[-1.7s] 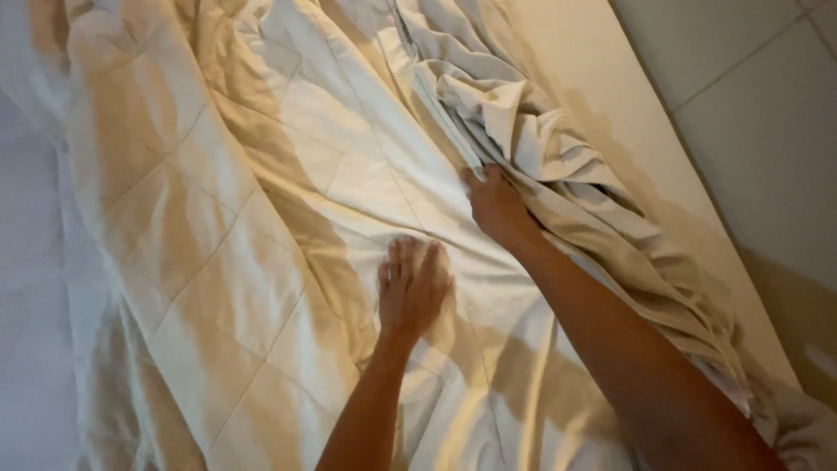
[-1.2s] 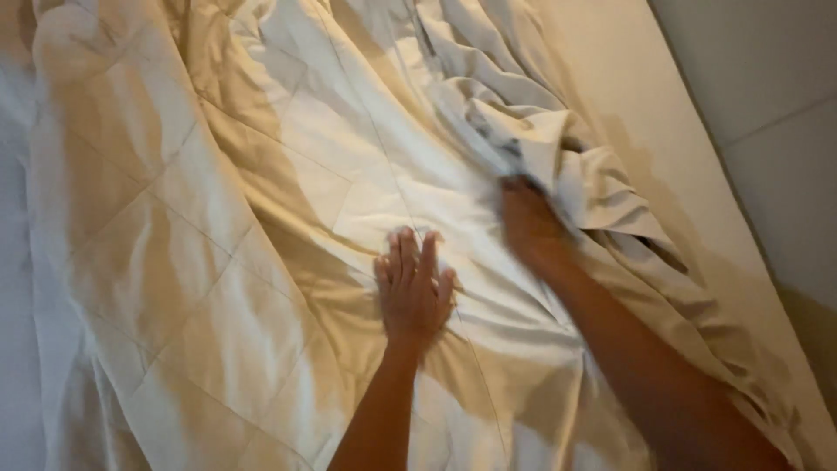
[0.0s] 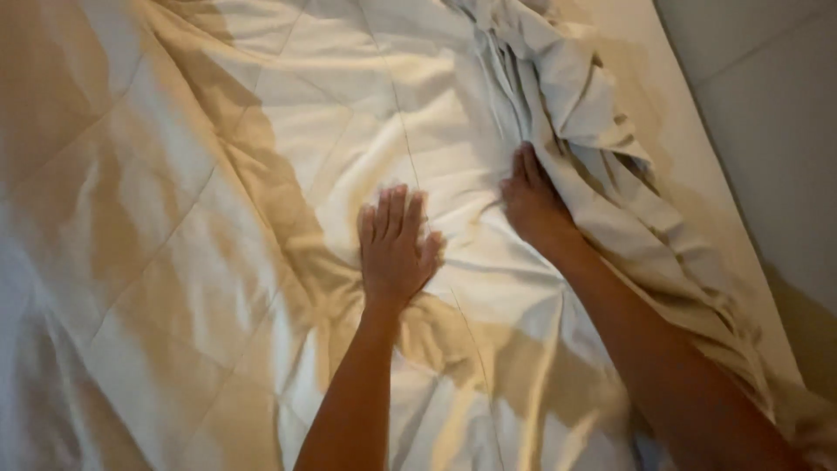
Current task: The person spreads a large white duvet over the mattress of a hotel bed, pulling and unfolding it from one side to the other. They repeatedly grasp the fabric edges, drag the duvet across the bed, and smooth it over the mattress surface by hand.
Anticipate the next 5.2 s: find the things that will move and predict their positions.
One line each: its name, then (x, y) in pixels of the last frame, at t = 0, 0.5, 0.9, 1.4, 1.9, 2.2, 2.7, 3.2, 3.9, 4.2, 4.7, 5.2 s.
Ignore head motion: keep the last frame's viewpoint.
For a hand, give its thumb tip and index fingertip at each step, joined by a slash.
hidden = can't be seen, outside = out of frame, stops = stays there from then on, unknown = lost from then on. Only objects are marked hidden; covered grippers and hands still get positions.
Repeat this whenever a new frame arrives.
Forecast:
large white quilted duvet: (327, 222) (299, 209) (292, 209) (290, 203) (296, 213) (305, 229) (289, 207) (286, 181) (285, 198) (276, 201) (304, 193) (296, 190)
left hand: (435, 233)/(417, 194) (430, 256)/(417, 223) (433, 269)/(426, 229) (439, 284)/(433, 246) (436, 309)/(440, 273) (436, 334)/(441, 298) (378, 377)/(377, 333) (297, 434)/(307, 364) (280, 446)/(285, 415) (221, 394)/(231, 360) (146, 386)/(138, 329) (192, 302)/(171, 279)
right hand: (500, 186)/(519, 151) (591, 181)/(594, 182) (517, 248)/(530, 221) (528, 254)/(538, 245) (547, 318)/(553, 293) (540, 313)/(544, 279) (404, 424)/(398, 390) (449, 374)/(456, 368) (328, 403)/(333, 386) (285, 396)/(294, 369) (256, 355)/(267, 354) (314, 358)/(335, 337)

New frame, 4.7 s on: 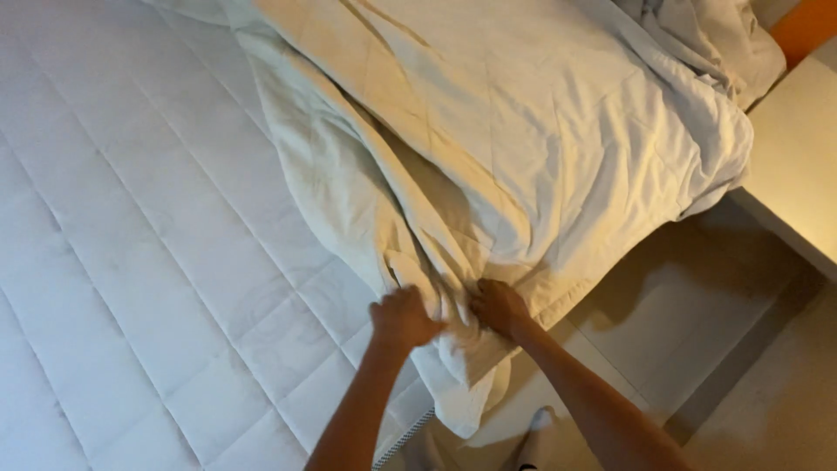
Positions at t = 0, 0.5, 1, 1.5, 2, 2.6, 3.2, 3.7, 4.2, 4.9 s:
large white quilted duvet: (484, 157) (477, 157) (428, 126) (410, 99) (417, 80) (468, 56) outside (424, 14) (448, 93) (503, 138)
left hand: (446, 326)/(411, 298) (416, 284)/(384, 280) (441, 273)/(420, 272) (402, 282)/(400, 261) (402, 300)/(386, 254) (453, 177)/(461, 140) (517, 146)/(494, 83) (494, 124)/(476, 72) (475, 246)/(471, 216) (499, 283)/(473, 258)
right hand: (475, 309)/(480, 308) (545, 268)/(552, 247) (481, 286)/(484, 268) (484, 310)/(495, 280) (465, 334)/(478, 333) (673, 285)/(698, 272) (654, 107)/(660, 102) (617, 65)/(614, 55) (534, 312)/(524, 271) (543, 301)/(545, 307)

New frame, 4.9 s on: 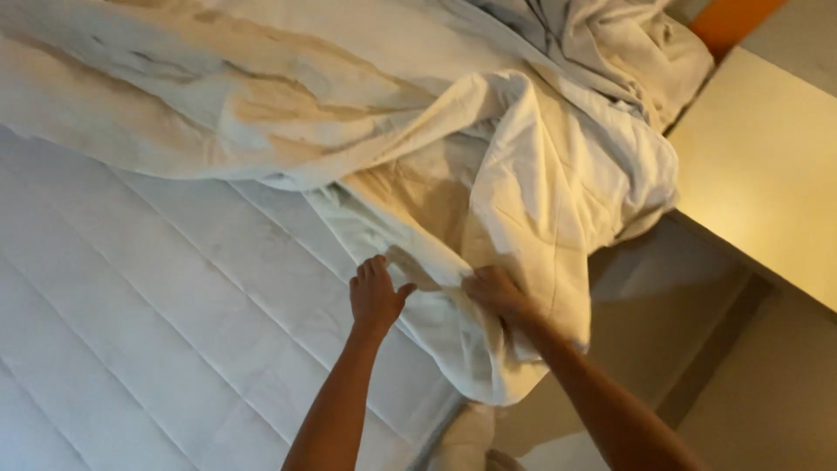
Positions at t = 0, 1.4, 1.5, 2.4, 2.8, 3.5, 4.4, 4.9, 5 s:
large white quilted duvet: (405, 131) (418, 181) (428, 182) (420, 198) (396, 178) (390, 165) (374, 229) (344, 205) (337, 197)
left hand: (412, 284)/(384, 261) (351, 295)/(352, 290) (350, 301)/(348, 302) (367, 288)/(377, 284) (335, 311)/(344, 300) (328, 289)/(343, 270) (316, 363)/(322, 354) (292, 380)/(297, 378) (289, 381)/(293, 376)
right hand: (468, 296)/(473, 301) (398, 317)/(409, 298) (417, 306)/(432, 278) (369, 340)/(377, 343) (415, 284)/(445, 258) (404, 308)/(418, 308) (360, 414)/(383, 377) (328, 438)/(350, 372) (331, 431)/(348, 383)

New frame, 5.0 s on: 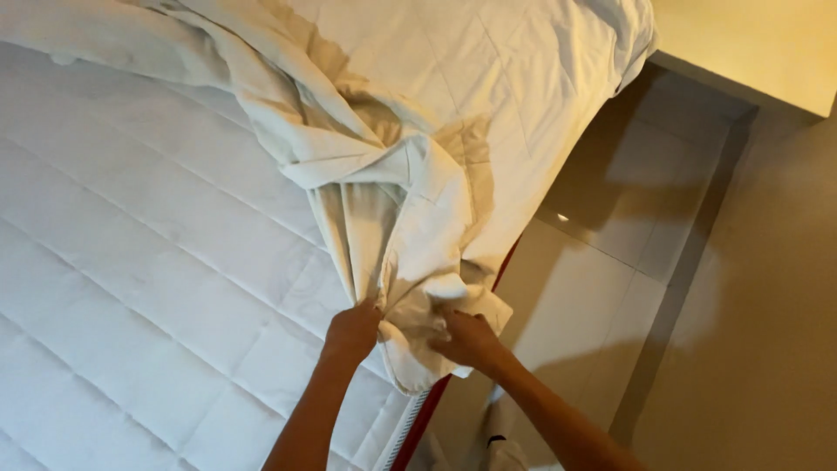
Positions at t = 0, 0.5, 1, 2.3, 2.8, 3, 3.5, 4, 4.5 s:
large white quilted duvet: (412, 118) (406, 122) (415, 125) (444, 143) outside stops
left hand: (374, 318)/(375, 315) (378, 335)/(378, 330) (389, 313)/(383, 300) (349, 417)/(306, 355) outside outside outside outside outside
right hand: (431, 341)/(436, 300) (480, 285)/(503, 268) (495, 306)/(508, 313) (369, 414)/(380, 343) outside outside outside outside outside

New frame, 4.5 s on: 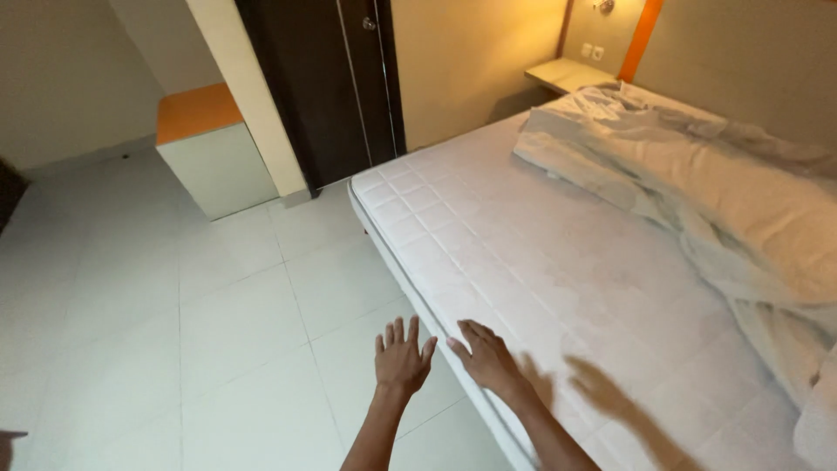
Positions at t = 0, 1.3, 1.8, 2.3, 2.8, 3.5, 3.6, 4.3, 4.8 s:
left hand: (433, 342)/(413, 320) (353, 215)/(349, 197) (343, 173)/(346, 163) (344, 127)/(350, 119) (371, 125)/(379, 117) (383, 111)/(393, 105) (385, 114)/(395, 109) (437, 121)/(447, 116) (466, 129)/(478, 123)
right hand: (449, 339)/(462, 322) (358, 206)/(373, 203) (350, 160)/(366, 161) (351, 124)/(366, 125) (375, 126)/(389, 129) (385, 113)/(398, 118) (388, 114)/(401, 118) (445, 127)/(456, 129) (475, 151)/(487, 149)

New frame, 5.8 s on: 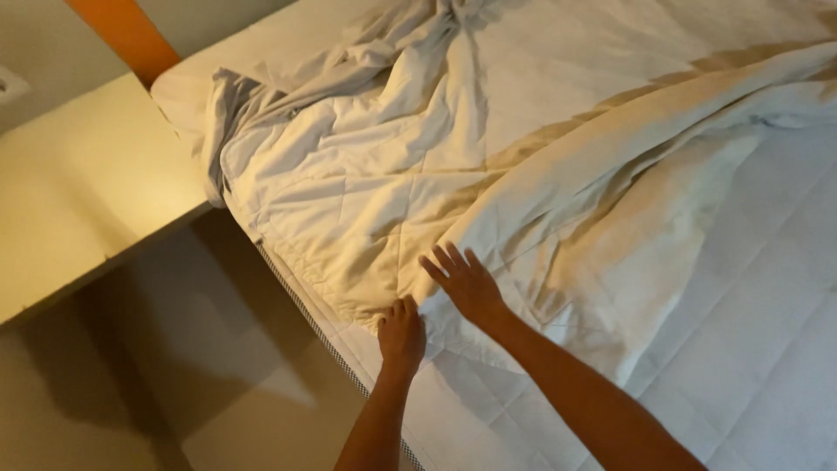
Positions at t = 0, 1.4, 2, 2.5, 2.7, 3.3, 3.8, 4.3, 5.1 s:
large white quilted duvet: (504, 177) (472, 207) (481, 215) (478, 213) (502, 215) (495, 205) (491, 193) (491, 191) (480, 222)
left hand: (426, 317)/(401, 291) (472, 369)/(449, 324) (477, 369)/(465, 366) (413, 319)/(401, 330) (395, 292)/(387, 297) (327, 201)/(320, 195) (258, 155)/(244, 144) (248, 172)/(235, 148) (361, 272)/(348, 244)
right hand: (450, 279)/(425, 254) (513, 336)/(510, 334) (514, 308)/(495, 274) (500, 329)/(500, 321) (454, 295)/(459, 283) (357, 190)/(355, 167) (326, 150)/(321, 124) (336, 160)/(336, 136) (462, 251)/(462, 229)

